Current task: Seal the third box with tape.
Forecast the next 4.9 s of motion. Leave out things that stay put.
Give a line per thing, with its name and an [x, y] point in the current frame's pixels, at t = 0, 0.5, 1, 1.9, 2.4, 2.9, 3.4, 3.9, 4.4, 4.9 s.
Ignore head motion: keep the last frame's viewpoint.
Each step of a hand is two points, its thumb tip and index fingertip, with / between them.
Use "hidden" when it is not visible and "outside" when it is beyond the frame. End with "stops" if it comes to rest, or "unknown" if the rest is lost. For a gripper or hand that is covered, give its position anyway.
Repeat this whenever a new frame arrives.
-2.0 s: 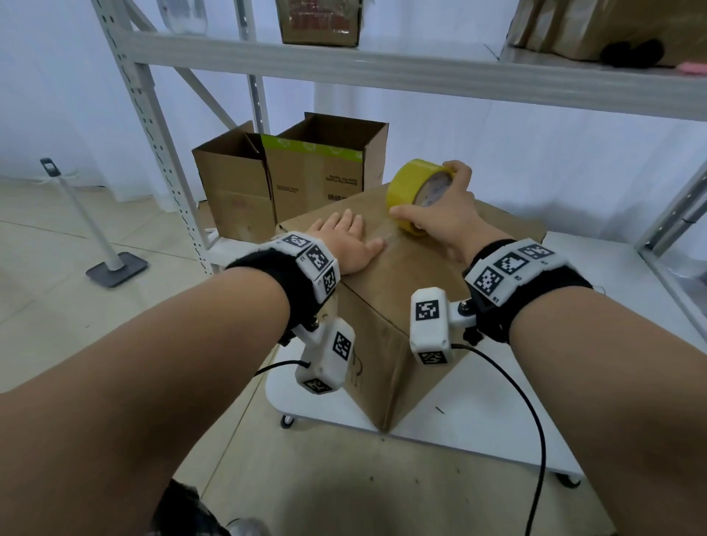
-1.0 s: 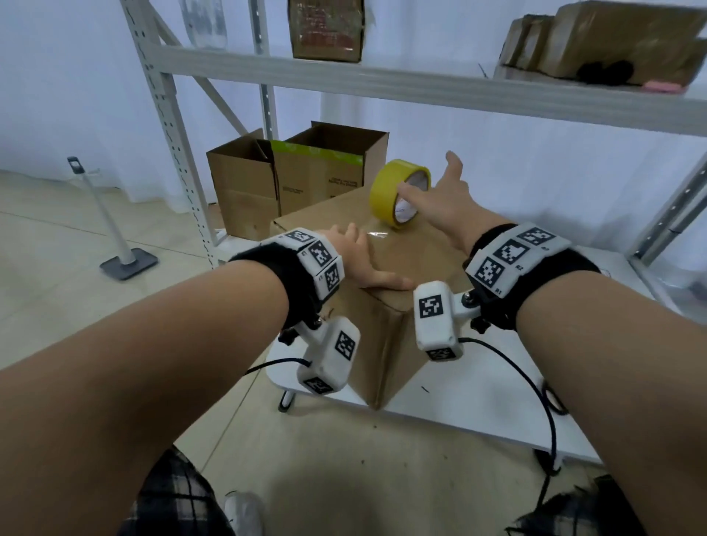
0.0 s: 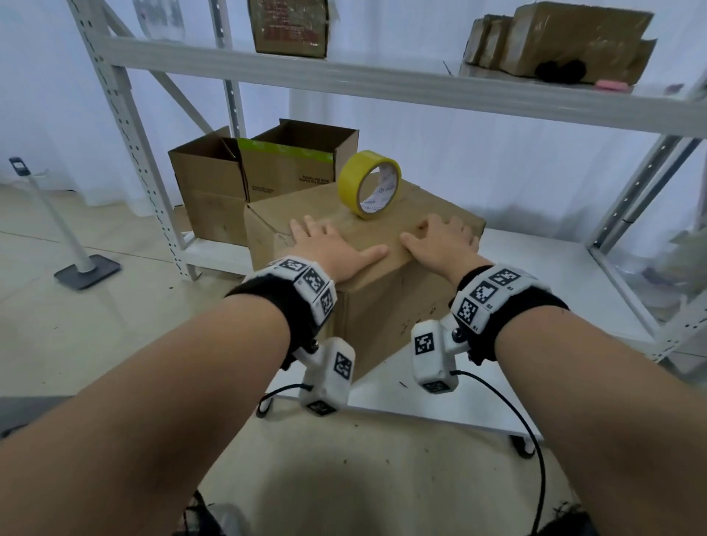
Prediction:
yellow tape roll: [369, 185] [369, 185] [349, 171] [382, 183] [390, 179] [385, 181] [381, 177] [387, 182] [383, 188] [380, 183]
left hand: [385, 250]/[324, 221] [347, 242]/[314, 208] [339, 224]/[301, 199] [343, 221]/[310, 195] [341, 222]/[309, 197] [367, 231]/[331, 200] [337, 222]/[311, 200] [349, 224]/[325, 205] [346, 231]/[330, 209] [364, 232]/[350, 211]
right hand: [402, 236]/[422, 231] [410, 222]/[440, 209] [337, 170]/[363, 134] [356, 177]/[375, 165] [368, 158]/[402, 158] [361, 161]/[396, 160] [359, 160]/[402, 151] [389, 185]/[408, 202] [391, 186]/[415, 213] [369, 167]/[398, 143]

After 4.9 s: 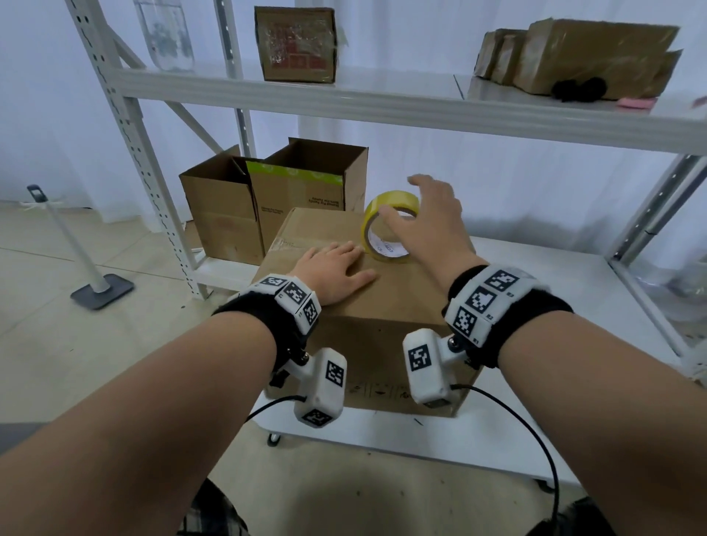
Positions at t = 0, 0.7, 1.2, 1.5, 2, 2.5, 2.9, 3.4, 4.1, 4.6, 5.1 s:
yellow tape roll: [392, 225] [386, 226] [422, 229] [429, 231] [433, 231] [424, 231] [425, 229] [419, 233] [464, 229] [468, 233] [461, 232]
left hand: [376, 268]/[361, 243] [372, 267]/[356, 240] [376, 271]/[354, 239] [379, 271]/[354, 241] [389, 272]/[361, 238] [403, 276]/[376, 242] [348, 260]/[335, 237] [375, 263]/[368, 242] [400, 270]/[381, 242] [409, 277]/[381, 241] [426, 283]/[401, 249]
right hand: [381, 204]/[410, 177] [364, 201]/[390, 194] [397, 229]/[422, 200] [405, 204]/[431, 184] [412, 212]/[457, 205] [399, 215]/[446, 202] [401, 215]/[471, 199] [388, 222]/[438, 207] [435, 233]/[494, 194] [436, 238]/[497, 214] [437, 211]/[489, 220]

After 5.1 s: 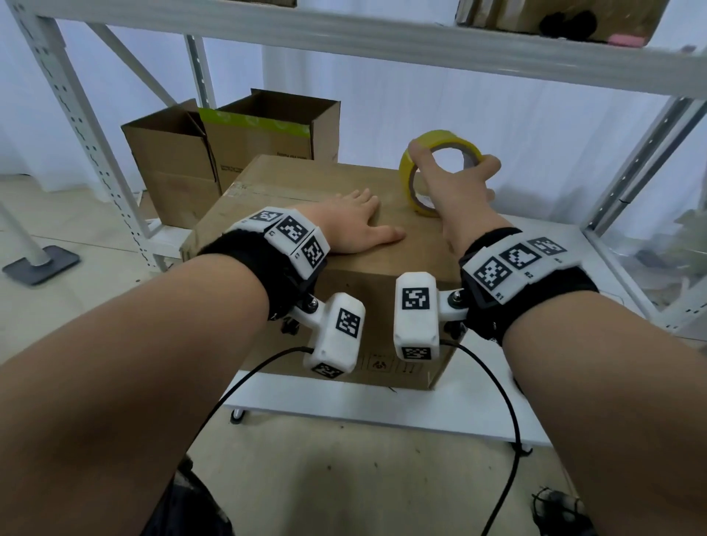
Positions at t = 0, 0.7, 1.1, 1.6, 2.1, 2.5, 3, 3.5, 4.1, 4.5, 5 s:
large closed cardboard box: [331, 271] [331, 271] [331, 271] [331, 271] [331, 271] [331, 271] [310, 269] stops
yellow tape roll: [440, 174] [479, 180] [480, 179] [473, 179] [467, 178] [470, 179] [447, 181] [436, 181] [481, 241] [476, 246] [478, 250]
left hand: [400, 231]/[373, 197] [399, 229]/[372, 192] [405, 227]/[371, 189] [432, 233]/[392, 195] [427, 224]/[404, 198] [369, 214]/[335, 187] [423, 236]/[389, 199] [418, 234]/[391, 199] [420, 237]/[391, 199] [426, 237]/[389, 198] [462, 258]/[428, 207]
right hand: [412, 144]/[470, 162] [442, 177]/[508, 152] [455, 160]/[503, 173] [446, 163]/[497, 167] [457, 150]/[496, 166] [457, 139]/[498, 161] [436, 151]/[488, 147] [409, 157]/[449, 135] [461, 216]/[485, 212] [449, 220]/[482, 220] [455, 220]/[481, 230]

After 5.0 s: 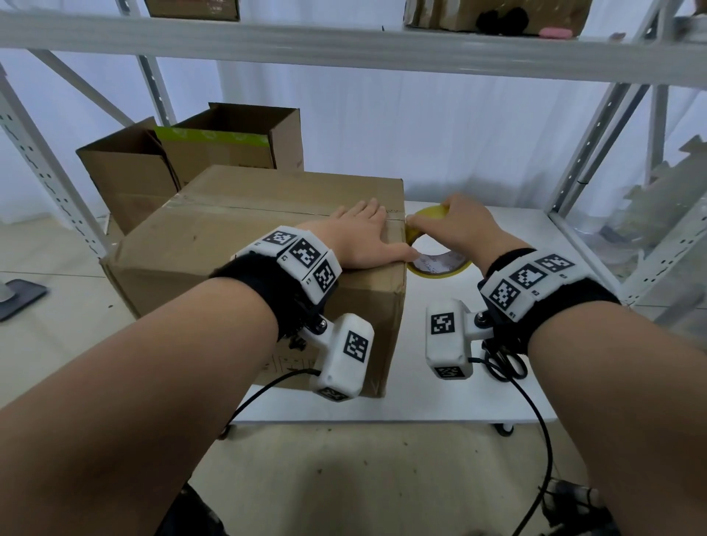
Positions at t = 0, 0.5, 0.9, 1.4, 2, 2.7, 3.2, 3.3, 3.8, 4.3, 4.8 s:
large closed cardboard box: [268, 276] [323, 282] [338, 274] [349, 266] [344, 253] [339, 249] [338, 250] [338, 250] [338, 250] [327, 251] [329, 252]
yellow tape roll: [437, 242] [338, 296] stops
left hand: [415, 251]/[382, 205] [386, 293]/[408, 243] [330, 280]/[383, 247] [301, 232]/[296, 219] [294, 192]/[273, 190] [306, 210]/[297, 195] [331, 205]/[331, 187] [332, 205]/[333, 197] [336, 229]/[340, 221] [323, 233]/[305, 205] [319, 234]/[327, 218]
right hand: [408, 215]/[435, 222] [415, 225]/[412, 209] [390, 250]/[391, 245] [389, 245]/[399, 230] [382, 213]/[399, 208] [354, 208]/[360, 199] [359, 210]/[360, 205] [365, 211]/[363, 208] [364, 211]/[361, 204] [364, 215]/[369, 214] [355, 218]/[352, 212]

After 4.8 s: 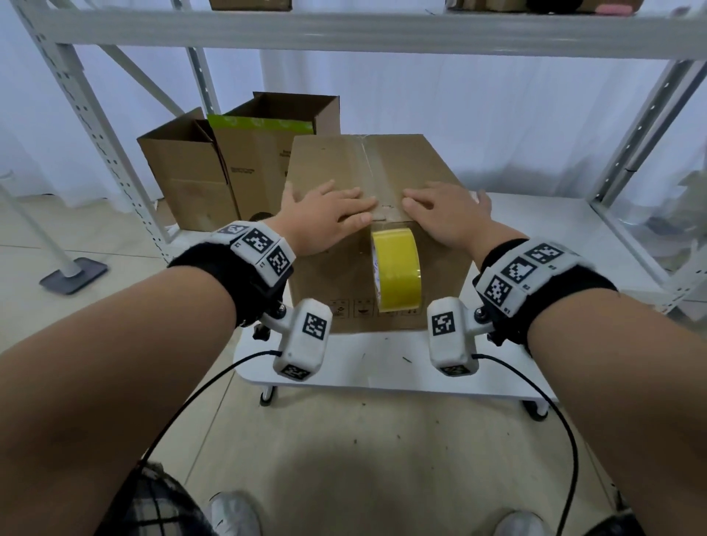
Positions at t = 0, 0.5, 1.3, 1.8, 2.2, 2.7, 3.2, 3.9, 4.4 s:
yellow tape roll: [395, 270] [394, 267] [389, 297] [391, 294] [391, 294] [391, 294] [393, 292] [387, 303] [385, 291]
left hand: [372, 212]/[377, 198] [372, 213]/[381, 212] [375, 227]/[389, 211] [379, 221]/[386, 203] [388, 226]/[387, 203] [387, 235]/[386, 202] [384, 233]/[394, 202] [385, 233]/[392, 204] [399, 246]/[401, 196]
right hand: [405, 198]/[399, 193] [387, 218]/[398, 215] [388, 241]/[394, 255] [403, 215]/[413, 202] [391, 216]/[396, 202] [392, 231]/[399, 203] [384, 251]/[393, 258] [380, 259]/[402, 273] [418, 225]/[421, 193]

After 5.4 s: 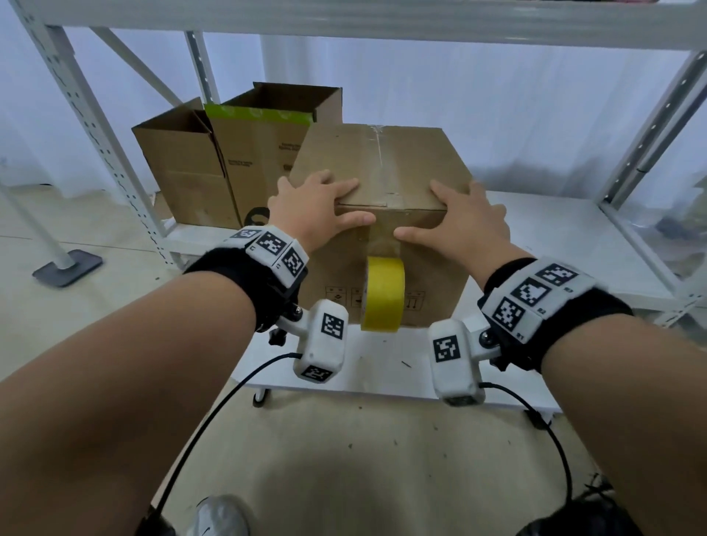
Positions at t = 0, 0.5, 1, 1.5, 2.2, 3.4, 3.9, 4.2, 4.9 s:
black-handled scissors: hidden hidden hidden hidden hidden hidden hidden [552, 362] [536, 334]
left hand: [374, 217]/[355, 181] [381, 222]/[382, 182] [389, 230]/[395, 183] [384, 235]/[391, 182] [385, 234]/[392, 185] [397, 232]/[402, 190] [413, 227]/[418, 190] [476, 299]/[479, 271] [476, 332]/[473, 315]
right hand: [395, 232]/[433, 182] [394, 226]/[432, 183] [392, 234]/[431, 187] [394, 237]/[426, 195] [380, 252]/[393, 269] [405, 221]/[410, 189] [478, 236]/[481, 190] [519, 314]/[519, 291] [540, 352]/[544, 359]

